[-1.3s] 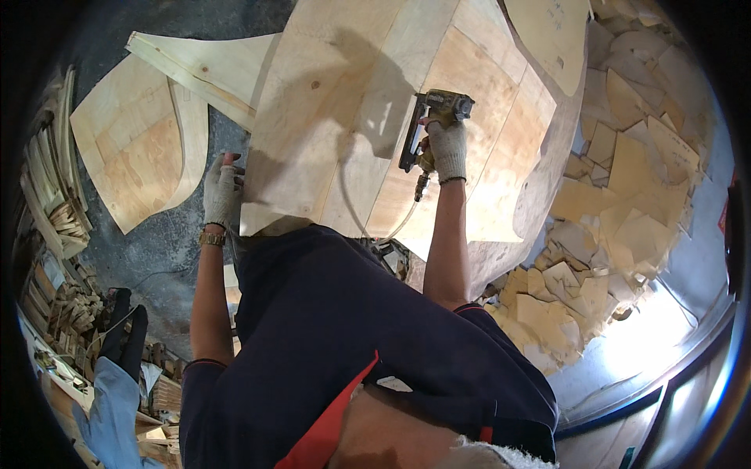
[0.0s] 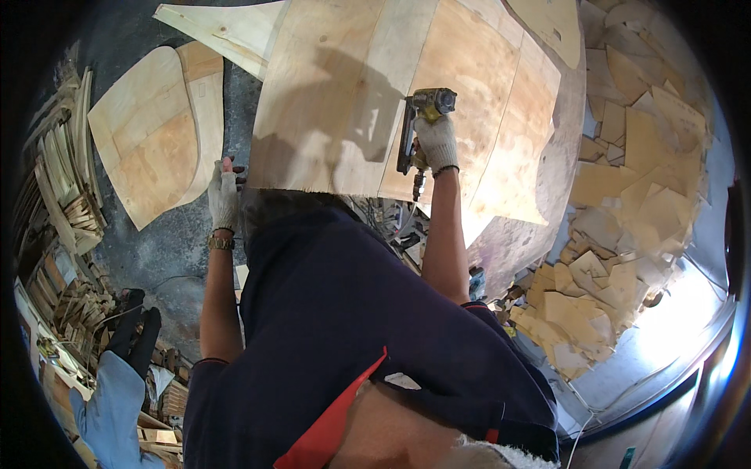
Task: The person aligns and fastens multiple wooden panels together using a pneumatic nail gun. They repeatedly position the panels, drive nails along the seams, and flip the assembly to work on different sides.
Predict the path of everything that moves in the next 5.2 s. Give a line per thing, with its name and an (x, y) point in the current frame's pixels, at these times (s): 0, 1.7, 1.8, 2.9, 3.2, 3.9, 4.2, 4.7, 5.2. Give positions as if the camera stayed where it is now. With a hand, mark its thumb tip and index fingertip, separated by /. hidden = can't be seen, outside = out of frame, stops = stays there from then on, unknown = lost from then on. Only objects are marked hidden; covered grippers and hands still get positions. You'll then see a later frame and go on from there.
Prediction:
pneumatic nail gun: (425, 117) (405, 175) (405, 176) (393, 196) (381, 177) (176, 185) (35, 200) hidden outside
left hand: (224, 159)/(234, 158) (234, 176)/(234, 171) (230, 177)/(231, 172) (223, 170)/(227, 164) (286, 179)/(295, 172) (164, 170)/(169, 173) unknown
right hand: (415, 119)/(417, 114) (396, 182)/(397, 174) (395, 185)/(397, 176) (384, 204)/(386, 192) (370, 190)/(383, 166) (309, 190)/(306, 156) (377, 120)/(399, 91) (439, 27)/(452, 35) (460, 50)/(474, 60)

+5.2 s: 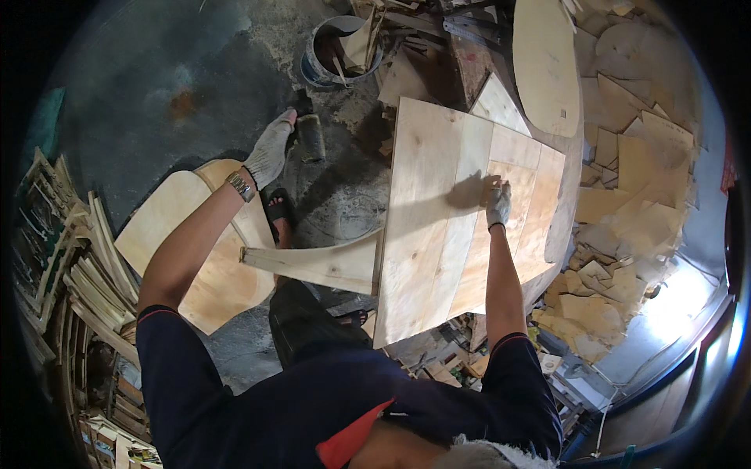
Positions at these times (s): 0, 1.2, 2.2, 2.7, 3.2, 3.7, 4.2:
tan patchwork plywood panel: (469, 211) (469, 211) (469, 211) (469, 211) (466, 211) (479, 224) (500, 256)
left hand: (287, 112)/(299, 112) (452, 97)/(441, 80) (208, 134)/(207, 116) (320, 296)/(318, 285) (337, 270)/(339, 259) (326, 283)/(320, 273) (350, 347)/(326, 329)
right hand: (492, 182)/(500, 180) (481, 185)/(502, 186) (481, 167)/(482, 163) (436, 317)/(445, 312) (452, 328)/(455, 321) (483, 288)/(476, 282) (500, 279)/(496, 271)

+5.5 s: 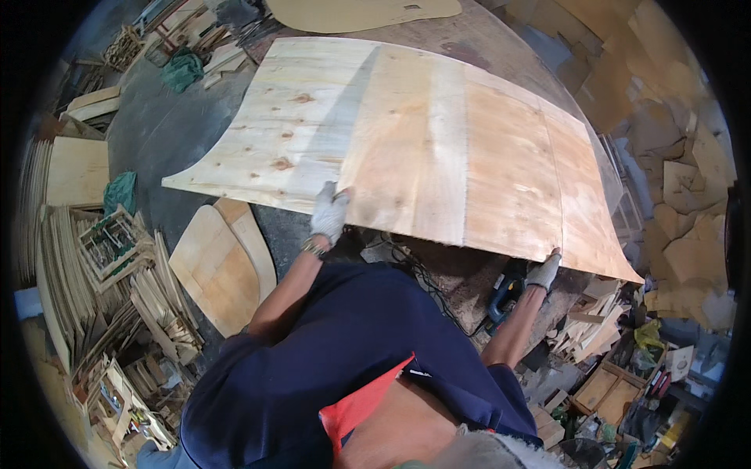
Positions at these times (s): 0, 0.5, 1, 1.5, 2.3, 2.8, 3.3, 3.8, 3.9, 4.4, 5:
tan patchwork plywood panel: (481, 164) (516, 162) (581, 78) (570, 78) outside (261, 91) (328, 170) (353, 160) (350, 160) (346, 150) (332, 152)
pale knotty plywood panel: (299, 123) (299, 123) (299, 123) (299, 123) (299, 123) (299, 123) (299, 123) (299, 123) (299, 123) (299, 123) (170, 162)
left hand: (346, 190)/(339, 186) (344, 216)/(334, 218) (410, 248)/(409, 243) (388, 142)/(380, 127) (162, 63)/(201, 21) (210, 248)/(239, 211) (261, 286)/(288, 266) (258, 252)/(284, 247) (252, 247)/(276, 245) (262, 233)/(273, 224) (282, 232)/(292, 227)
right hand: (558, 248)/(548, 239) (601, 249)/(600, 241) (664, 186)/(662, 177) (631, 213)/(646, 179) unknown

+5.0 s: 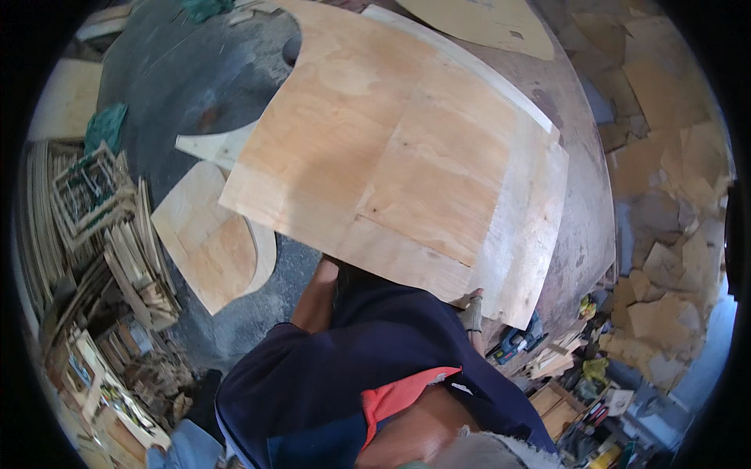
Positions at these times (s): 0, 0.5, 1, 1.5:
tan patchwork plywood panel: (405, 164) (406, 160) (424, 202) (424, 202)
pale knotty plywood panel: (223, 145) (286, 229) (338, 267) (355, 227)
left hand: (321, 231)/(331, 225) (340, 248)/(346, 244) (303, 298)/(305, 291) (272, 299)/(249, 292)
right hand: (485, 286)/(456, 285) (509, 279)/(495, 276) (438, 363)/(454, 330) (464, 328)/(465, 309)

